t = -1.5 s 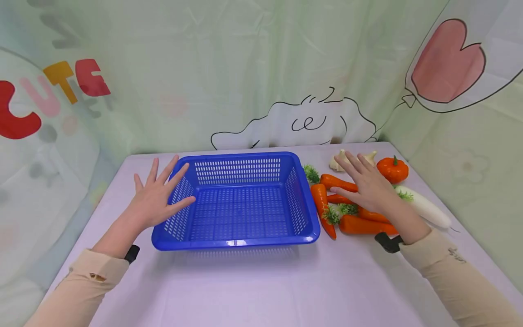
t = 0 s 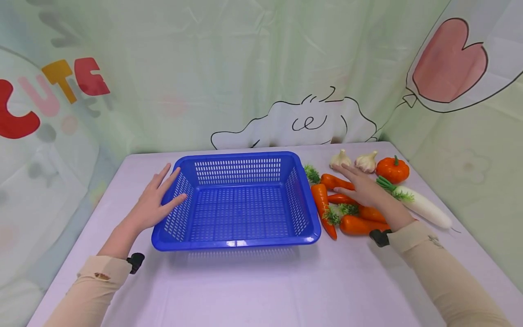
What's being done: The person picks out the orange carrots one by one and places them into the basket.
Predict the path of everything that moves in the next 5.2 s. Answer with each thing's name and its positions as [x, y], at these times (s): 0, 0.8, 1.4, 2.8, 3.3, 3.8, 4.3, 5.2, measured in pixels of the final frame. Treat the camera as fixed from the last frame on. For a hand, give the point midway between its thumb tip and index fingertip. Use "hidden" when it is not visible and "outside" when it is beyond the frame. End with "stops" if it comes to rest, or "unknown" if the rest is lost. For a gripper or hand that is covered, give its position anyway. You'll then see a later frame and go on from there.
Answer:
orange carrot with green top: [337, 183] [337, 183] [336, 183] [341, 179] [343, 179] [344, 178] [337, 180] [294, 180]
right hand: [344, 178] [346, 181] [348, 181] [349, 176] [351, 173] [351, 167] [343, 162] [301, 160]

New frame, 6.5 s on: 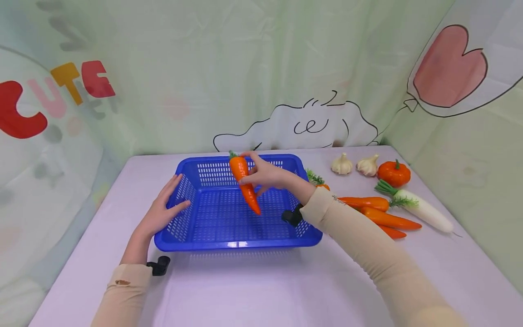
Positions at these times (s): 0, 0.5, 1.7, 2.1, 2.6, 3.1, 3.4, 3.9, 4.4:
orange carrot with green top: [246, 183] [235, 191] [206, 211] [202, 213] [197, 214] stops
right hand: [251, 169] [240, 178] [215, 199] [211, 201] [212, 196] [215, 186] [224, 181] [245, 174] [275, 170]

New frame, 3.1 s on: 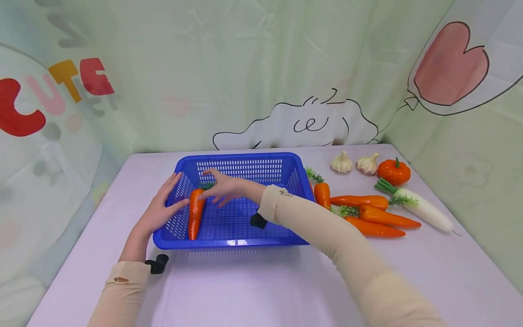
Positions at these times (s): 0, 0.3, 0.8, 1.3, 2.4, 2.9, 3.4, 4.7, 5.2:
right hand: [214, 184] [222, 179] [244, 172] [274, 168] [322, 163] [328, 166] [326, 173] [314, 186] unknown

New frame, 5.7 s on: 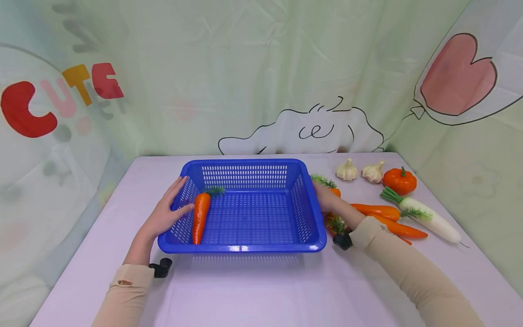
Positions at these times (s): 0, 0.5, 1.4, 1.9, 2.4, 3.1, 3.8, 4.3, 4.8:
orange carrot with green top: hidden [319, 191] [327, 188] [314, 188] [286, 188] [250, 194] [228, 202] [219, 208] [217, 214]
right hand: [318, 188] [326, 186] [334, 173] [321, 173] [291, 174] [257, 182] [235, 191] [226, 198] [226, 203]

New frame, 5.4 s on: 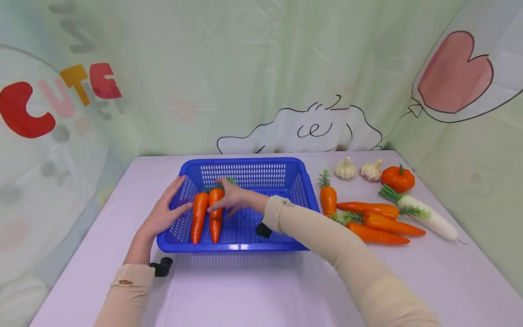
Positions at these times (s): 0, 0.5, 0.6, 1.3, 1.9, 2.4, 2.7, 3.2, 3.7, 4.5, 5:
right hand: [225, 194] [232, 184] [235, 181] [266, 170] [296, 170] [320, 170] [331, 175] [337, 180] [339, 186] [334, 195] [332, 196]

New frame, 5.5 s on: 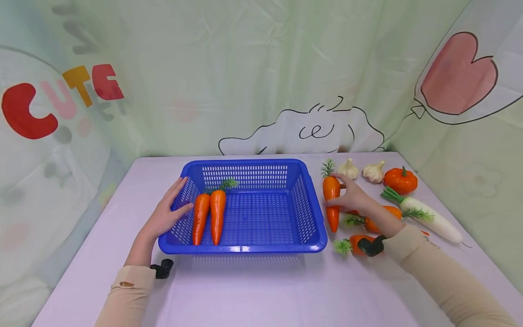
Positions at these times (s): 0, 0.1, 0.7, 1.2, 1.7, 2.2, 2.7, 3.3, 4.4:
orange carrot with green top: [332, 202] [333, 201] [331, 192] [320, 190] [301, 190] [277, 192] [257, 198] [245, 206] [236, 215]
orange carrot with green top: [364, 244] [367, 247] [382, 260] stops
right hand: [339, 188] [340, 187] [338, 176] [327, 174] [306, 174] [281, 177] [261, 184] [250, 194] [244, 203]

